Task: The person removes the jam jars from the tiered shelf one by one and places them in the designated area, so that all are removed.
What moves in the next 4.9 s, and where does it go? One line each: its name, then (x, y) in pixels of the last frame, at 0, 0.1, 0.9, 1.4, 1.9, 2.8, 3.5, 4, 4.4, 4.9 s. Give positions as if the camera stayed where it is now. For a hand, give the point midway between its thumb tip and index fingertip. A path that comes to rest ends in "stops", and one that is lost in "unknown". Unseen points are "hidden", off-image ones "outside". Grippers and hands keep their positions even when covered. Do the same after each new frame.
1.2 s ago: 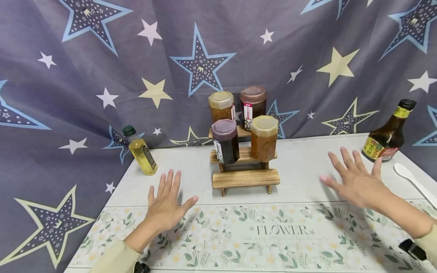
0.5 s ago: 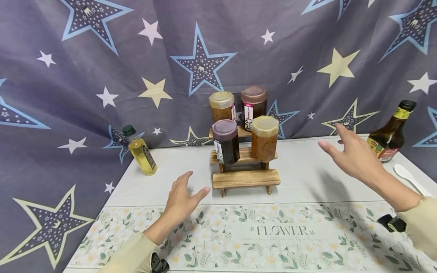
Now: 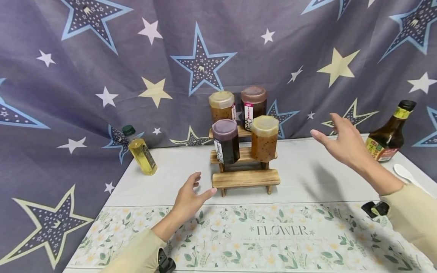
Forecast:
dark red jam jar with pink label: (253, 105) (253, 105) (253, 105) (253, 105) (253, 105) (254, 106) (254, 106) (270, 96) (286, 93) (305, 104)
left hand: (204, 179) (206, 179) (214, 178) stops
right hand: (316, 122) (314, 120) (299, 103) (287, 97) (269, 93) (246, 96) (247, 96) (263, 85) (280, 82) (299, 93)

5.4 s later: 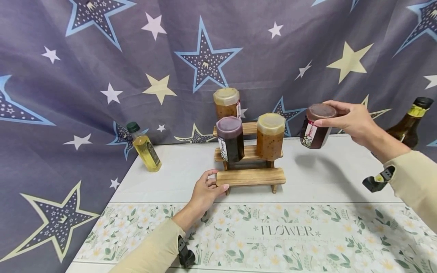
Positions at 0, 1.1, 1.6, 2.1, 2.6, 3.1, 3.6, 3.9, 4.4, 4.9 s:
dark red jam jar with pink label: (318, 127) (307, 150) (306, 151) stops
right hand: (312, 115) (302, 138) (301, 140) (302, 137) (306, 111) (288, 92) (269, 88) (258, 87) (240, 93) (228, 96)

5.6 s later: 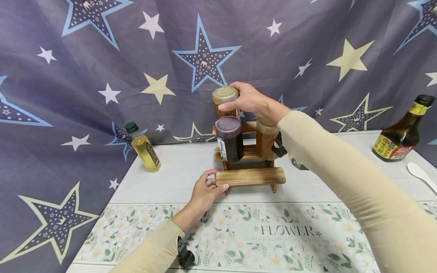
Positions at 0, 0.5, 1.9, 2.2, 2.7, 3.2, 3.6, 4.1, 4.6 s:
orange jam jar with pale lid: (225, 105) (226, 105) (271, 79) (292, 76) (315, 83) (342, 98) (346, 114) (345, 134) (343, 149)
right hand: (219, 99) (218, 100) (264, 68) (284, 65) (310, 72) (339, 85) (341, 102) (340, 123) (340, 138)

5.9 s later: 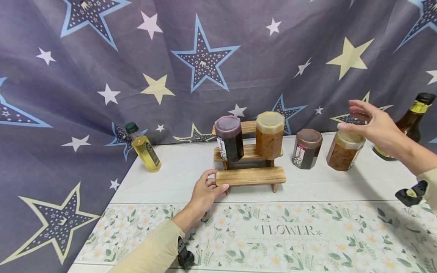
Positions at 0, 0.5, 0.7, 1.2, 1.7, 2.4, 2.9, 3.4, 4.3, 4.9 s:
orange jam jar with yellow lid: (270, 136) (270, 136) (270, 136) (270, 136) (269, 136) (276, 134) (304, 143) (326, 164) (319, 179) (320, 179)
right hand: (337, 113) (302, 110) (288, 115) (263, 120) (260, 124) (267, 121) (295, 129) (318, 151) (315, 164) (315, 164)

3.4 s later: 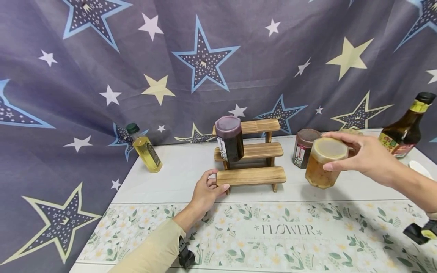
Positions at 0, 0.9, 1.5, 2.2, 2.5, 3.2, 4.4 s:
orange jam jar with yellow lid: (326, 163) (318, 177) (319, 177) (309, 180) stops
right hand: (318, 150) (316, 163) (315, 164) (308, 149) (288, 141) (250, 127) (220, 128)

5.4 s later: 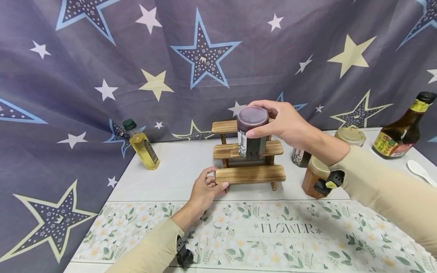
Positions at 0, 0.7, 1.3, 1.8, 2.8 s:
dark purple jam jar: (252, 133) (307, 117) (368, 132) (375, 154) hidden
right hand: (242, 121) (300, 106) (361, 119) (366, 141) unknown

